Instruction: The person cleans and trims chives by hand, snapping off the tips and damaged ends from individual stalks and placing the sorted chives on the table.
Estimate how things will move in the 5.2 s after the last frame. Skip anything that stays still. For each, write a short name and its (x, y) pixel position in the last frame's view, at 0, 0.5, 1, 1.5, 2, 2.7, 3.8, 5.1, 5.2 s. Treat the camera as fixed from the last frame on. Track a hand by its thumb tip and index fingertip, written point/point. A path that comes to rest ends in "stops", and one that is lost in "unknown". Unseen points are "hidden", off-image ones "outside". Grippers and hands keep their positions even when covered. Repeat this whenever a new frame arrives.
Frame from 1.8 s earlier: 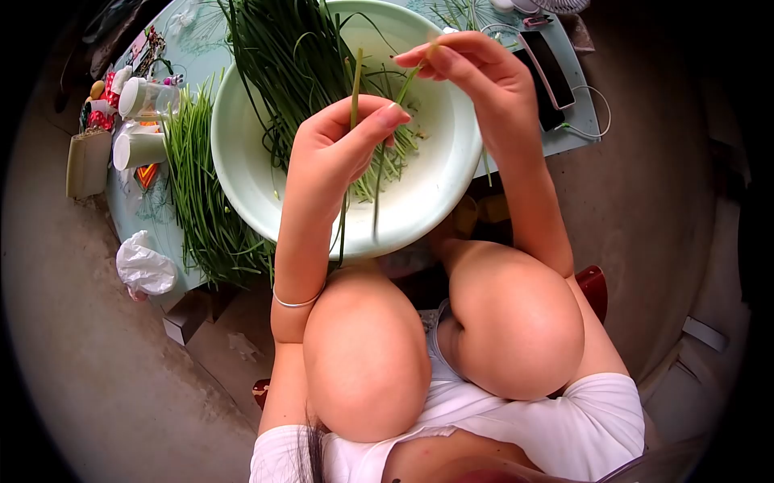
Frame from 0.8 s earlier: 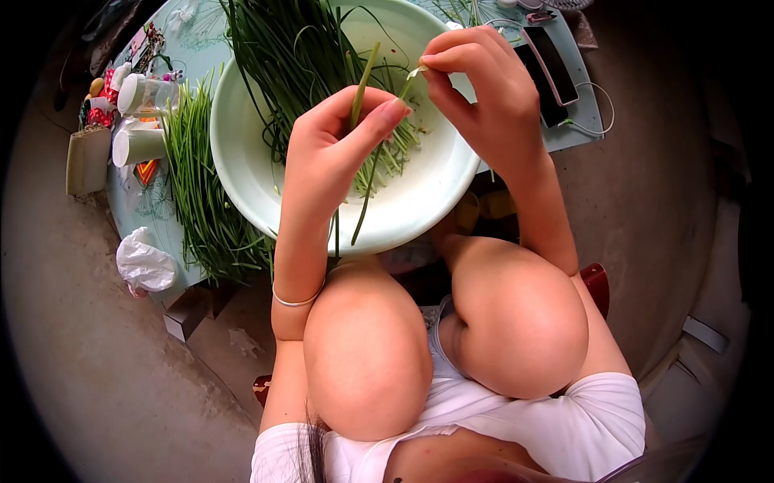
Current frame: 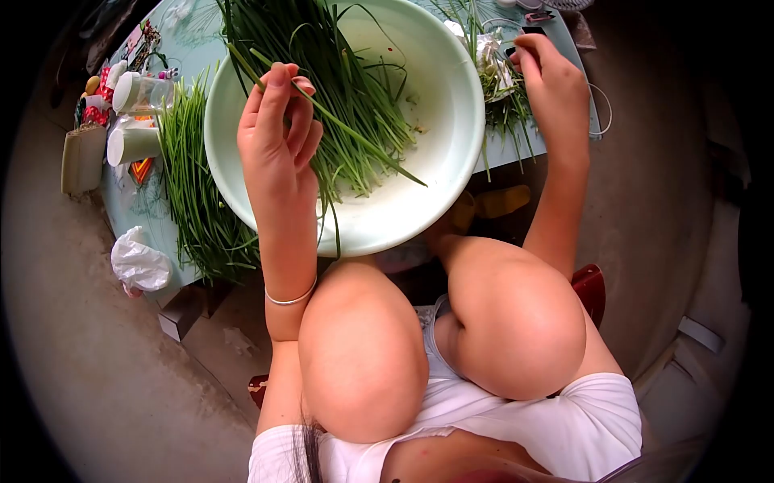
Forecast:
small bunch of green chives: (318, 115) (310, 106) (290, 98) (290, 101) (296, 156) (297, 95) (295, 105) (245, 118) (240, 119)
left hand: (274, 73)/(299, 69) (257, 74)/(278, 70) (239, 82)/(264, 72) (225, 89)/(256, 72) (39, 284)/(42, 269) (308, 125)/(329, 87) (261, 86)/(291, 67) (196, 116)/(217, 91) (189, 118)/(211, 91)
right hand: (520, 47)/(524, 50) (434, 128)/(403, 126) (437, 107)/(421, 93) (383, 147)/(360, 91) (370, 185)/(360, 196) (326, 124)/(309, 134) (394, 117)/(361, 126) (404, 139)/(377, 138) (401, 135)/(376, 132)

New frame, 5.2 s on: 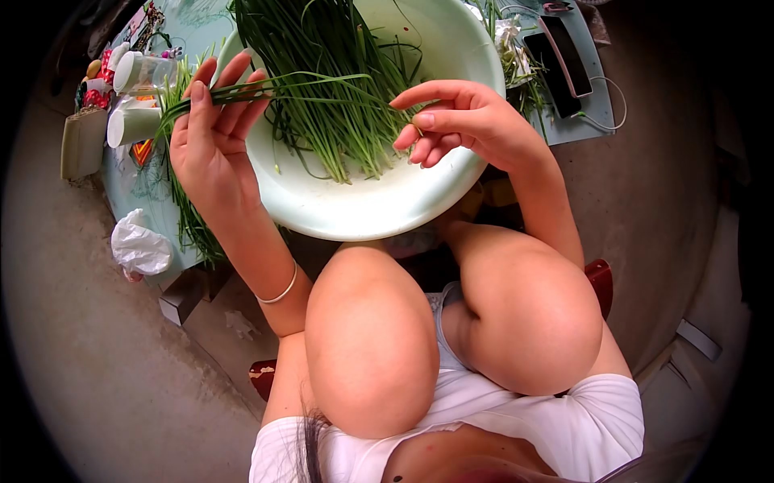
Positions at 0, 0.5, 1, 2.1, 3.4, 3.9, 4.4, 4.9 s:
small bunch of green chives: (248, 92) (248, 92) (260, 91) (242, 99) (237, 99) (138, 192) (179, 187) hidden
left hand: (191, 92)/(216, 64) (191, 92)/(218, 59) (207, 90)/(240, 54) (196, 95)/(222, 68) (186, 96)/(213, 68) (137, 177)/(154, 155) (152, 186)/(170, 173) (180, 188)/(176, 182)
right hand: (422, 115)/(394, 111) (383, 153)/(353, 72) (385, 129)/(345, 106) (429, 126)/(394, 131) (421, 116)/(392, 111) (547, 55)/(544, 39) (452, 82)/(430, 69) (388, 157)/(383, 154)

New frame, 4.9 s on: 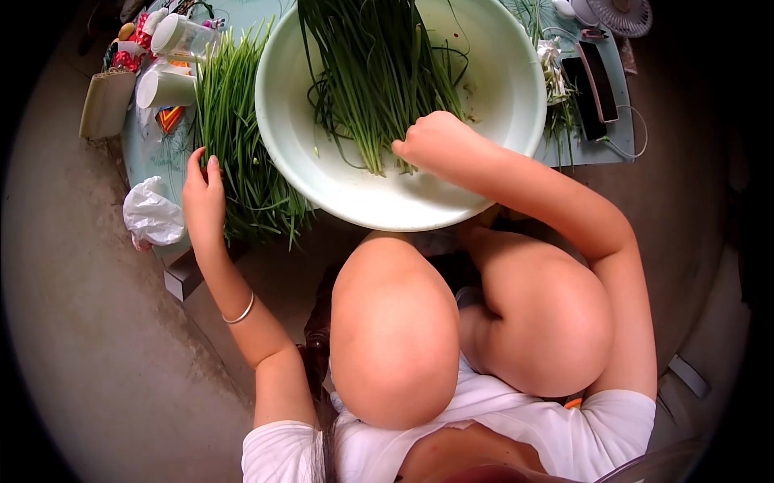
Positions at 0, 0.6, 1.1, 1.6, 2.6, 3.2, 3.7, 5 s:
small bunch of green chives: hidden (425, 88) (474, 87) (431, 110) (462, 131) (469, 155) (458, 149) (473, 148)
left hand: (210, 157)/(205, 152) (367, 133)/(371, 86) (477, 113)/(501, 93) (461, 117)/(486, 96) (485, 126)/(492, 114) (480, 130)/(485, 170) (469, 117)/(481, 156) (480, 123)/(489, 157)
right hand: (427, 154)/(423, 151) (456, 145)/(444, 128) (594, 116)/(551, 110) (563, 99)/(561, 94) (540, 108)/(518, 99) (543, 118)/(527, 121) (600, 86)/(577, 74) (564, 101)/(540, 102)

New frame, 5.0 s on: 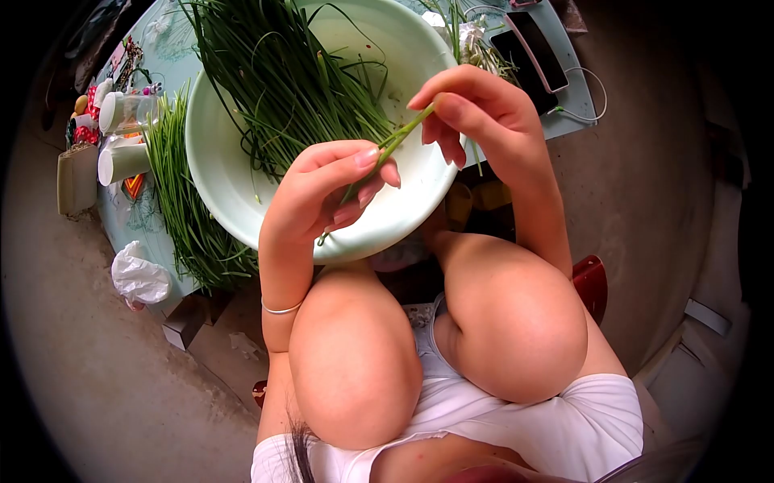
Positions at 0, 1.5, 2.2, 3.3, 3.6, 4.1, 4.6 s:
small bunch of green chives: (358, 181) (125, 118) (283, 104) (233, 122) (236, 134) (242, 155) (247, 156)
right hand: (445, 97)/(421, 107) (275, 153)/(234, 148) (345, 96)/(313, 133) (318, 185)/(317, 162) (337, 174)/(309, 169) (452, 54)/(446, 31) (338, 168)/(318, 159)

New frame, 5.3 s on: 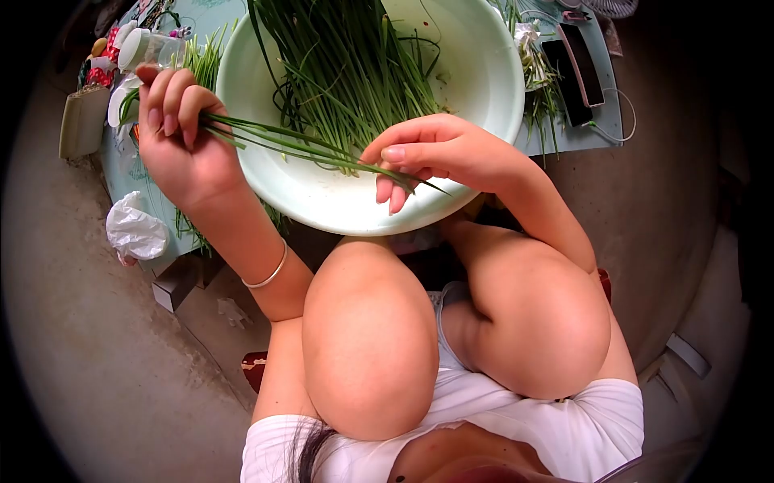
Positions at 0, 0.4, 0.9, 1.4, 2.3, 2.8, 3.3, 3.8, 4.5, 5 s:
small bunch of green chives: (248, 130) (240, 139) (241, 136) (218, 151) (109, 227) (187, 164) hidden hidden hidden hidden
small bunch of green chives: hidden hidden hidden hidden hidden hidden hidden (374, 105) (393, 90) (178, 151)
left hand: (139, 85)/(141, 77) (125, 100)/(128, 91) (125, 97)/(126, 87) (108, 129)/(105, 123) (51, 192)/(58, 182) (191, 149)/(198, 161) (186, 156)/(172, 150) (309, 146)/(307, 115) (388, 160)/(402, 150) (82, 290)/(66, 252)
right hand: (391, 151)/(364, 166) (389, 180)/(365, 173) (387, 174)/(373, 173) (399, 166)/(375, 172) (563, 61)/(557, 53) (486, 74)/(480, 56) (412, 138)/(400, 135) (414, 149)/(400, 140) (439, 136)/(417, 105) (394, 160)/(366, 122)

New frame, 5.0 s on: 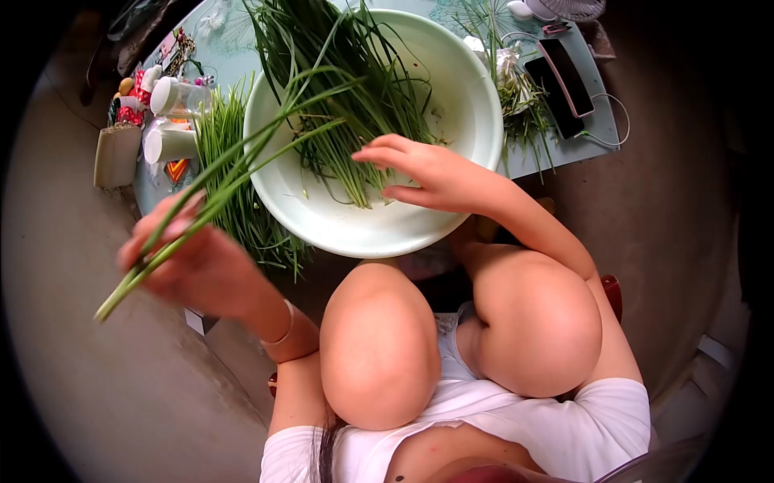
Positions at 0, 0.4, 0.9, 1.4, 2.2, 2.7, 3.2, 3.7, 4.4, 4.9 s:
small bunch of green chives: (224, 187) (134, 198) (390, 141) (397, 145) (402, 149) (399, 154) (398, 147) (396, 138) (395, 138) (390, 140)
left hand: (148, 275)/(138, 248) (51, 273)/(48, 251) (428, 122)/(424, 103) (438, 129)/(431, 111) (450, 134)/(444, 122) (452, 141)/(449, 131) (447, 134)/(440, 128) (437, 122)/(437, 119) (442, 121)/(446, 124) (436, 121)/(437, 118)
right hand: (390, 191)/(364, 161) (394, 165)/(380, 161) (441, 116)/(446, 107) (477, 94)/(476, 89) (470, 126)/(470, 109) (471, 112)/(475, 120) (460, 127)/(455, 118) (462, 121)/(454, 115) (457, 118)/(452, 113) (462, 118)/(458, 108)

